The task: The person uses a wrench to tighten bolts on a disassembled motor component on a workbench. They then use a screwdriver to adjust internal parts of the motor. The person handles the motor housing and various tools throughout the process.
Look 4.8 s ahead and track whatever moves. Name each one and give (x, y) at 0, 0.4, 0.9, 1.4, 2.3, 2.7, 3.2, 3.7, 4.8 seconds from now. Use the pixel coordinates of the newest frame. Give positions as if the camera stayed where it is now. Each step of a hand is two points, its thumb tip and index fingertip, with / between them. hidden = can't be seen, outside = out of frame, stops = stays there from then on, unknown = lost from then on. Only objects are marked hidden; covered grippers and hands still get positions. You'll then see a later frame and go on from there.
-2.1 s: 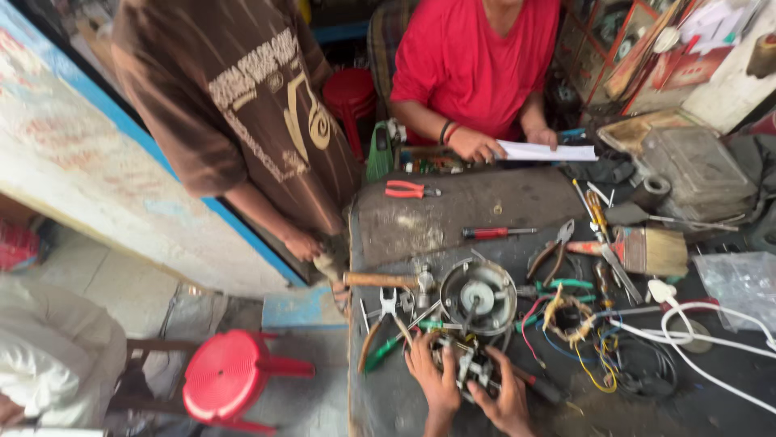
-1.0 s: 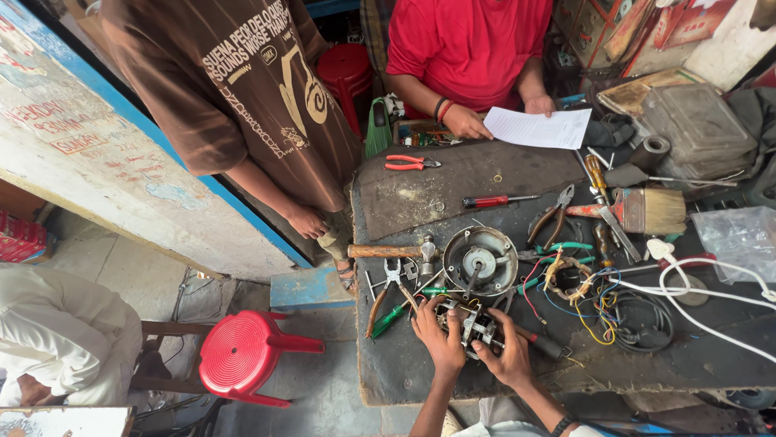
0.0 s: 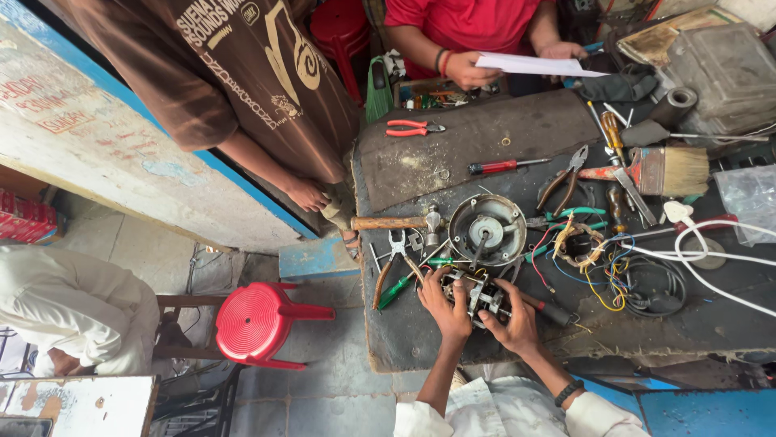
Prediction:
small electric motor with metal frame: (479, 295) (479, 299) (478, 302) (475, 301) (471, 308) (471, 316) (479, 314) (476, 308) (479, 317)
left hand: (458, 282)/(446, 271) (458, 286)/(447, 273) (457, 289)/(448, 275) (457, 289)/(447, 277) (453, 289)/(443, 275) (456, 294)/(445, 282) stops
right hand: (481, 313)/(497, 281) (481, 315)/(496, 282) (480, 320)/(504, 281) (482, 320)/(503, 289) (703, 394)/(627, 296) (487, 318)/(484, 289) (479, 334)/(496, 298) stops

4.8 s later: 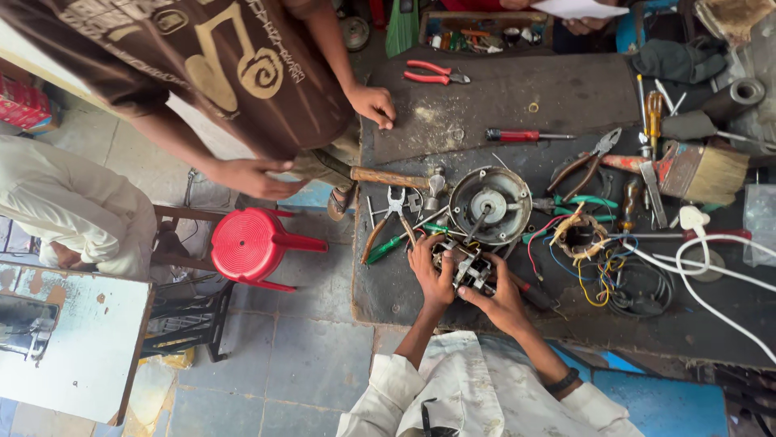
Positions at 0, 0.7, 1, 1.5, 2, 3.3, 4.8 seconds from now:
small electric motor with metal frame: (467, 268) (466, 272) (465, 269) (464, 265) (455, 272) (414, 277) (424, 239)
left hand: (448, 252)/(439, 236) (446, 250)/(437, 234) (449, 246)/(439, 231) (448, 247)/(438, 231) (446, 248)/(437, 233) (449, 305)/(439, 292) (510, 338)/(508, 323)
right hand: (462, 290)/(485, 253) (460, 286)/(484, 252) (461, 280)/(482, 252) (460, 283)/(483, 254) (468, 290)/(485, 267) (639, 308)/(662, 294) (630, 312)/(664, 308)

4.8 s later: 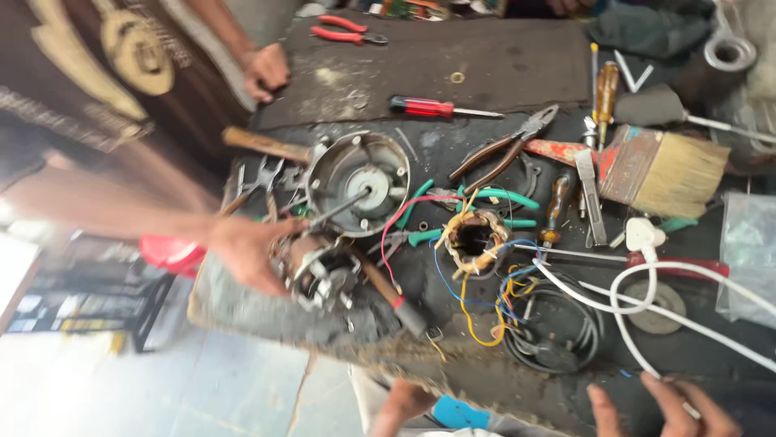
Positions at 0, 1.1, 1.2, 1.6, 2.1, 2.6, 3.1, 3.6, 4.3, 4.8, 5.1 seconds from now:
small electric motor with metal frame: (318, 272) (424, 353) (450, 384) (469, 385) (467, 387) (465, 383) (463, 383) (460, 390) (466, 392) (466, 387) (467, 385)
left hand: (430, 414)/(434, 390) (459, 378)/(425, 327) (486, 402)/(452, 346) (511, 426)/(478, 350) (465, 356)/(463, 346) (456, 354)/(462, 343) (453, 352)/(459, 340) (453, 362)/(459, 348) (454, 361)/(462, 349) (458, 357)/(465, 346) (460, 358)/(467, 347)
right hand: (606, 389)/(657, 389) (504, 431)/(508, 387) (492, 432)/(493, 387) (500, 415)/(498, 355) (495, 414)/(496, 348) (481, 413)/(491, 357) (482, 413)/(485, 352) (482, 415)/(486, 366) (484, 413)/(487, 364) stops

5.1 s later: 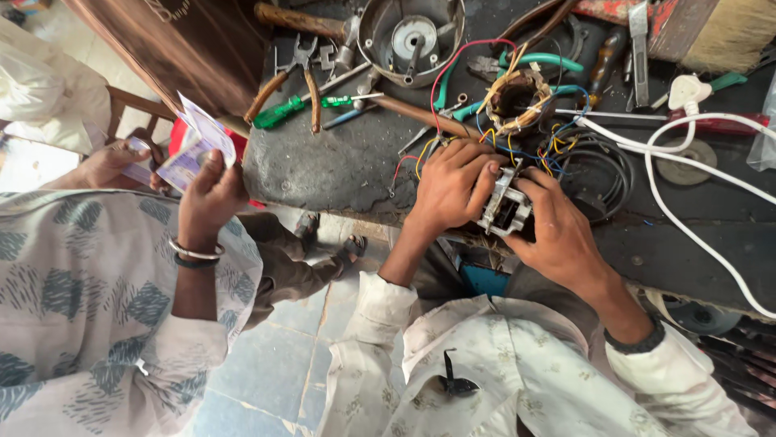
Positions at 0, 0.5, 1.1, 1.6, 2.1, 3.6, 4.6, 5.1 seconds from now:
left hand: (493, 167)/(500, 162) (497, 171)/(503, 163) (495, 167)/(502, 161) (506, 162)/(518, 156) (500, 162)/(510, 157) (515, 185)/(513, 158) (506, 189)/(513, 160) (494, 178)/(514, 156)
right hand: (504, 234)/(522, 182) (505, 236)/(525, 185) (506, 232)/(524, 182) (517, 238)/(531, 184) (510, 235)/(531, 176) (511, 235)/(536, 173) (615, 186)/(628, 151) (517, 236)/(531, 175)

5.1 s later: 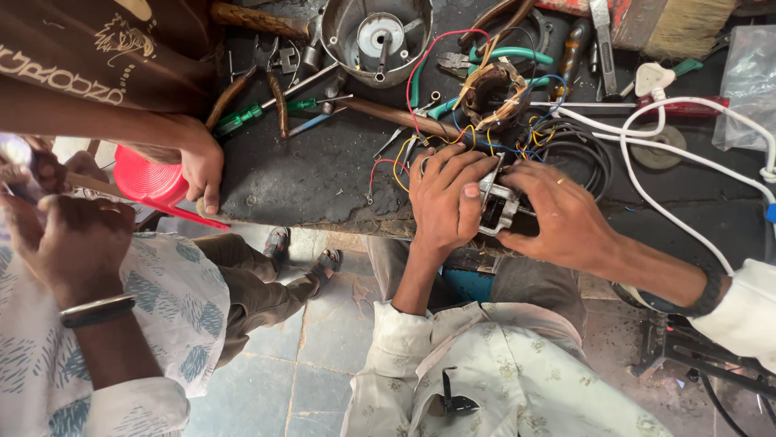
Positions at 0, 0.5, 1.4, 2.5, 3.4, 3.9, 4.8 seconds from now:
tubular steel socket wrench: (383, 56) (383, 56) (383, 56) (383, 56) (440, 50) (487, 46) (533, 183)
left hand: (474, 180)/(492, 156) (474, 181)/(493, 157) (475, 179)/(489, 169) (465, 175)/(481, 169) (463, 174)/(477, 167) (460, 174)/(477, 166) (474, 179)/(485, 169)
right hand: (500, 235)/(510, 174) (500, 234)/(510, 174) (497, 236)/(514, 173) (494, 231)/(509, 168) (397, 84)/(382, 73) (553, 57)/(567, 44) (583, 181)/(572, 183)

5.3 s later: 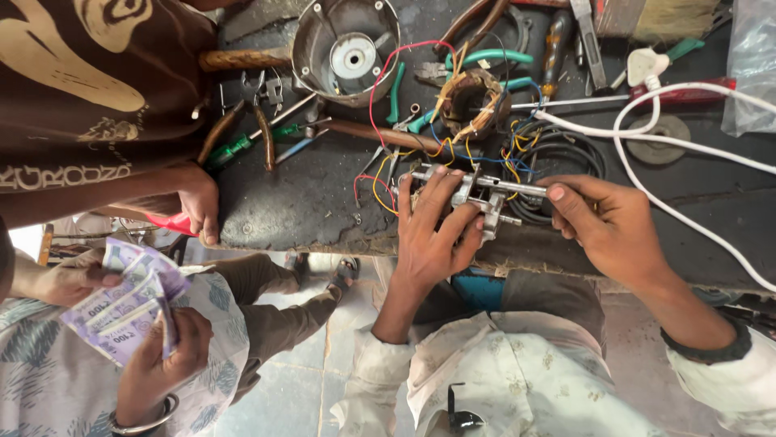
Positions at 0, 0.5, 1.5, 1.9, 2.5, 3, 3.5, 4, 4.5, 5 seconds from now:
small electric motor with metal frame: (466, 204) (463, 206) (465, 201) (458, 197) (455, 192) stops
tubular steel socket wrench: (512, 187) (508, 186) (502, 188) (497, 181) (501, 179) (500, 183) (528, 199) (527, 195) (525, 192) (539, 196)
small green-handled screwdriver: (293, 129) (293, 129) (293, 129) (293, 129) (293, 129) (293, 129) (293, 129) (274, 130) (276, 94) (641, 110)
left hand: (478, 214)/(474, 200) (472, 230)/(471, 194) (476, 211)/(466, 192) (474, 209)/(463, 191) (499, 199)/(495, 171) (506, 199)/(491, 172) (506, 196)/(490, 173) (509, 193)/(490, 174) (512, 194)/(495, 171) (515, 197)/(499, 172)
right hand: (554, 190)/(540, 185) (548, 187)/(533, 191) (514, 186)/(507, 210) (505, 196)/(523, 199) (513, 182)/(519, 191) (513, 185)/(519, 196) (462, 149)/(484, 135) (296, 141)/(303, 130) (325, 111)/(329, 102) (621, 119)/(653, 58)

